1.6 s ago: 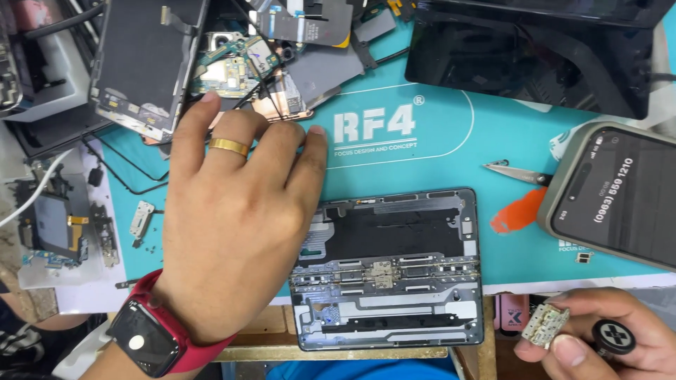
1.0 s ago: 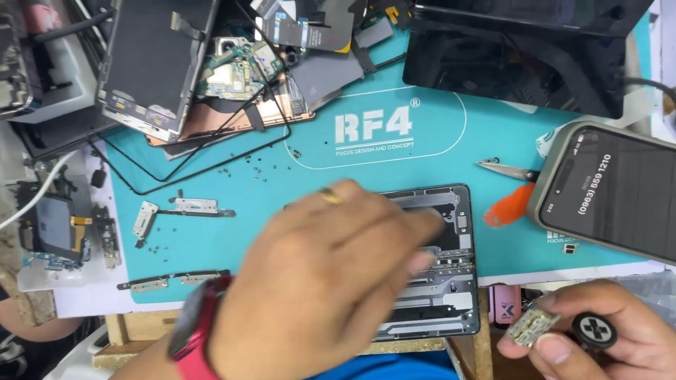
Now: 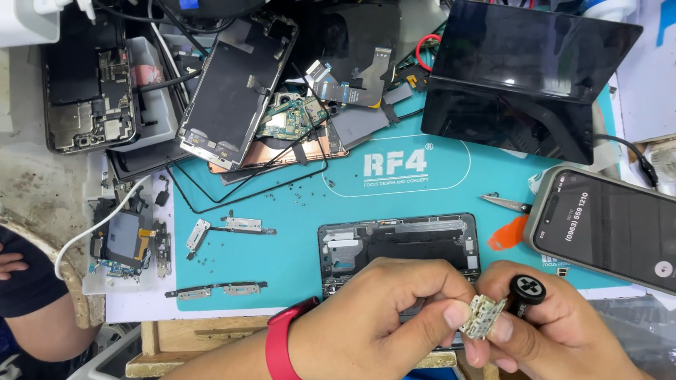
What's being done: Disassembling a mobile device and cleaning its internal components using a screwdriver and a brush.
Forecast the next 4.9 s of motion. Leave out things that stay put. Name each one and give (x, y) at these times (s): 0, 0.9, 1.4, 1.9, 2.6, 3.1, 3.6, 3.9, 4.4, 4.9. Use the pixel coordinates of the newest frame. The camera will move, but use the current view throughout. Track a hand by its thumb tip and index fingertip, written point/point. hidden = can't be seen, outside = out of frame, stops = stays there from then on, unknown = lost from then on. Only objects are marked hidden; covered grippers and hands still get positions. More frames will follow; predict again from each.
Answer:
small metal hinge piece: (482, 317) (452, 291) (374, 222) (376, 220) (379, 220) (379, 216) (383, 212) stops
black precision screwdriver: (525, 291) (568, 295) outside outside outside outside (598, 358) (562, 328) (565, 333) outside
smartphone in grey-green case: (610, 226) (610, 226) (610, 226) (612, 233) (656, 264) outside (560, 327) (544, 316) (540, 318) (549, 325)
left hand: (467, 307)/(464, 325) (428, 271)/(434, 293) (359, 215)/(360, 240) (361, 216)/(362, 242) (365, 218)/(366, 242) (365, 215)/(364, 237) (370, 213)/(369, 233) stops
right hand: (482, 318)/(494, 323) (565, 330)/(528, 292) (656, 344)/outside (627, 305)/outside (655, 337)/outside outside/(647, 376) (553, 368)/(612, 341) (525, 337)/(587, 337) (523, 344)/(585, 335) outside

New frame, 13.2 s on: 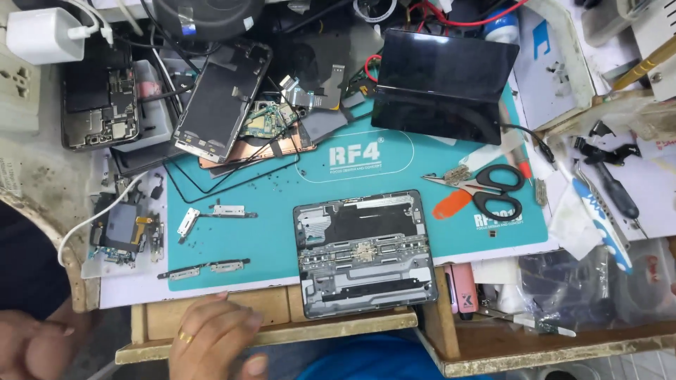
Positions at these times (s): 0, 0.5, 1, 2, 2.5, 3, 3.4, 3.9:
left hand: (262, 359)/(260, 323) (278, 371)/(255, 347) (301, 347)/(250, 328) outside outside (308, 377)/(312, 378) (329, 373)/(331, 371) outside

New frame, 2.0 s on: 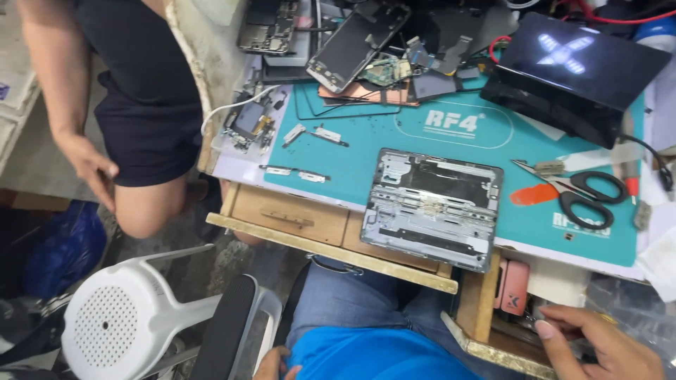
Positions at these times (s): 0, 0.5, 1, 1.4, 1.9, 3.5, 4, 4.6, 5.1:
left hand: (295, 364)/(290, 367) (302, 379)/outside (323, 342)/(325, 345) (341, 351)/(342, 351) outside (308, 358)/(306, 366) (329, 335)/(326, 338) (379, 224)/(374, 220) (492, 157)/(485, 152)

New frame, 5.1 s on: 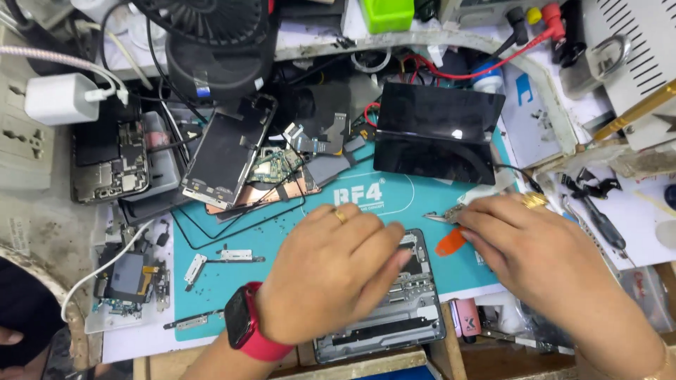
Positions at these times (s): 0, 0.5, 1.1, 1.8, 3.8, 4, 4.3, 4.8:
small metal hinge piece: (454, 213) (430, 236) (423, 246) (415, 258) (389, 295) hidden hidden hidden
blue and white toothbrush: (567, 233) (567, 233) (567, 233) (567, 233) (567, 233) (578, 314) (564, 335) (520, 292)
left hand: (407, 251)/(397, 237) (384, 253)/(394, 228) (401, 252)/(407, 229) (404, 260)/(411, 252) (385, 309)/(389, 280) unknown
right hand: (466, 237)/(460, 217) (447, 235)/(438, 224) (353, 249)/(343, 237) (433, 256)/(421, 245) (629, 367)/(611, 312) (545, 332)/(519, 296) (506, 332)/(496, 294) (504, 322)/(491, 289)

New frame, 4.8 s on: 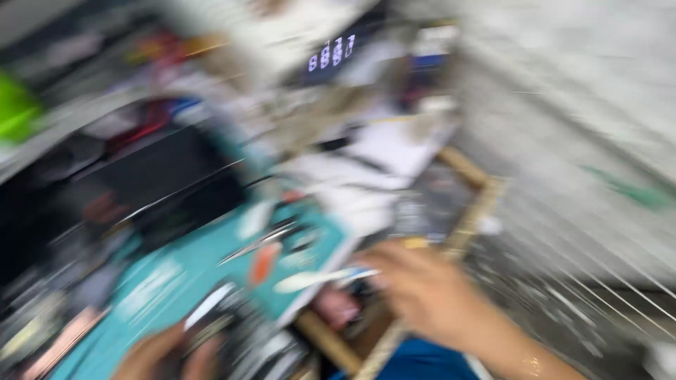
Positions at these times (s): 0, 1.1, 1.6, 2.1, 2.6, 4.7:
small metal hinge piece: hidden (260, 314) (339, 309) (366, 348) (363, 345) (166, 274)
blue and white toothbrush: (343, 275) (314, 303) (458, 270) (408, 296) (366, 338) hidden
left hand: (222, 339)/(204, 324) (238, 344)/(205, 309) (331, 330)/(304, 290) outside/(364, 374) outside/(348, 363) outside/(163, 349)
right hand: (383, 286)/(358, 265) (396, 265)/(363, 256) (505, 261)/(473, 250) (421, 318)/(398, 309) (369, 341)/(363, 340) unknown

